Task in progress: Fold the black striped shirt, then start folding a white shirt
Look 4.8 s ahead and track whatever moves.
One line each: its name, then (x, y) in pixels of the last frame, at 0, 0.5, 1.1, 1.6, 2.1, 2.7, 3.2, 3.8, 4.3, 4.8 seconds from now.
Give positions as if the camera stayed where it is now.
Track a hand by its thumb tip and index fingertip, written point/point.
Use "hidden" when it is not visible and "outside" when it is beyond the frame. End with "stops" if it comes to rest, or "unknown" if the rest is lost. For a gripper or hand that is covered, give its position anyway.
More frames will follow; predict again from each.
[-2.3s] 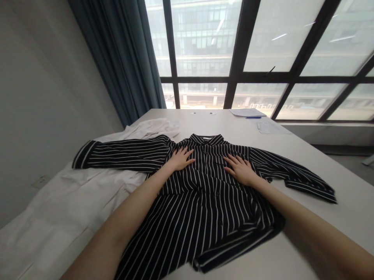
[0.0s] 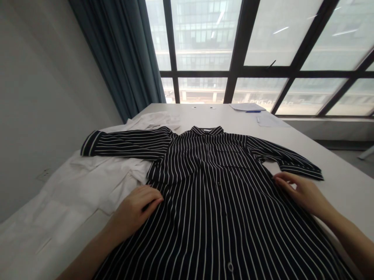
left hand: (160, 199)/(162, 202) (152, 189)/(154, 182) (153, 190)/(155, 188) (146, 187)/(147, 190) (154, 192)/(148, 190) (149, 187)/(151, 182) (155, 186)/(153, 187) (155, 173)/(150, 174) (149, 164)/(145, 168) (158, 170)/(151, 171)
right hand: (275, 179)/(274, 181) (280, 175)/(274, 171) (266, 185)/(265, 178) (280, 179)/(278, 168) (273, 182)/(270, 172) (275, 179)/(274, 169) (271, 188)/(266, 173) (272, 164)/(273, 162) (272, 160)/(270, 160) (271, 162)/(270, 158)

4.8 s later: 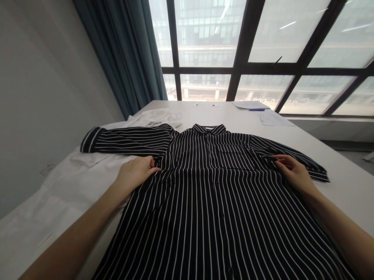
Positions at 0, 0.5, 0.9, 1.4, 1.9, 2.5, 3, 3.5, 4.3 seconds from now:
left hand: (159, 168)/(151, 168) (159, 160)/(156, 161) (147, 151)/(146, 151) (154, 155)/(154, 152) (149, 154)/(155, 153) (154, 160)/(159, 154) (151, 157)/(154, 154) (157, 162)/(158, 148) (153, 165)/(156, 146)

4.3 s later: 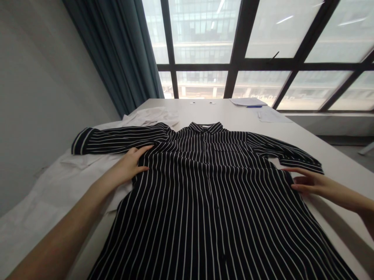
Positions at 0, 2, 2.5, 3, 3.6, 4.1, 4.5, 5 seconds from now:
black striped shirt: (207, 187) (209, 190) (209, 190) (208, 188) (207, 183) (207, 179) stops
left hand: (148, 165)/(151, 146) (120, 216)/(115, 217) (197, 157)/(198, 154) (192, 151)/(193, 147) (180, 137)/(177, 132) (181, 130)/(178, 129) (184, 126)/(184, 124) (200, 134)/(195, 130)
right hand: (289, 184)/(281, 171) (308, 212)/(322, 223) (239, 158)/(234, 157) (229, 162)/(225, 154) (227, 141)/(226, 135) (231, 127)/(231, 128) (225, 125)/(225, 124) (217, 131)/(218, 128)

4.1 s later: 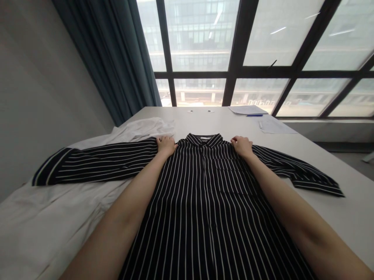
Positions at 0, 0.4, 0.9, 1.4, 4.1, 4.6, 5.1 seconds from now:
left hand: (177, 144)/(173, 143) (180, 141)/(180, 138) (198, 149)/(192, 143) (200, 151)/(196, 146) (202, 153)/(197, 146) unknown
right hand: (231, 141)/(232, 142) (225, 138)/(225, 136) (216, 145)/(218, 141) (213, 146)/(216, 141) unknown

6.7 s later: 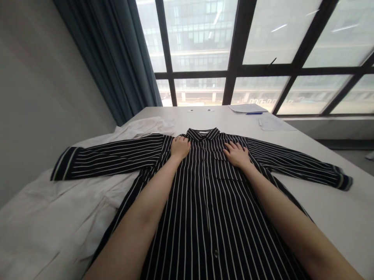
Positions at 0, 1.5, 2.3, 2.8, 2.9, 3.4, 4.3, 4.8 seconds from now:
left hand: (189, 142)/(187, 141) (175, 138)/(171, 139) (176, 139)/(174, 137) (172, 131)/(174, 131) (176, 133)/(178, 133) (193, 141)/(188, 136) (197, 143)/(192, 140) (196, 144)/(194, 143)

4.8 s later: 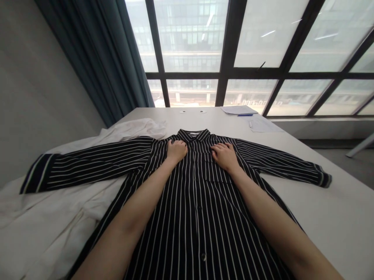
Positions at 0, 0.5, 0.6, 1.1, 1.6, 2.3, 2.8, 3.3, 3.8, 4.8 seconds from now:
left hand: (187, 146)/(185, 145) (177, 152)/(174, 145) (181, 156)/(179, 149) (179, 156)/(174, 149) (176, 157)/(176, 151) (176, 157)/(177, 151) (178, 157)/(178, 151) (178, 157)/(178, 151) (173, 153)/(174, 147) (201, 172)/(199, 170)
right hand: (214, 151)/(211, 147) (212, 153)/(209, 148) (212, 154)/(210, 148) (221, 150)/(221, 146) (222, 150)/(222, 146) (222, 150)/(221, 146) (269, 136)/(269, 140) unknown

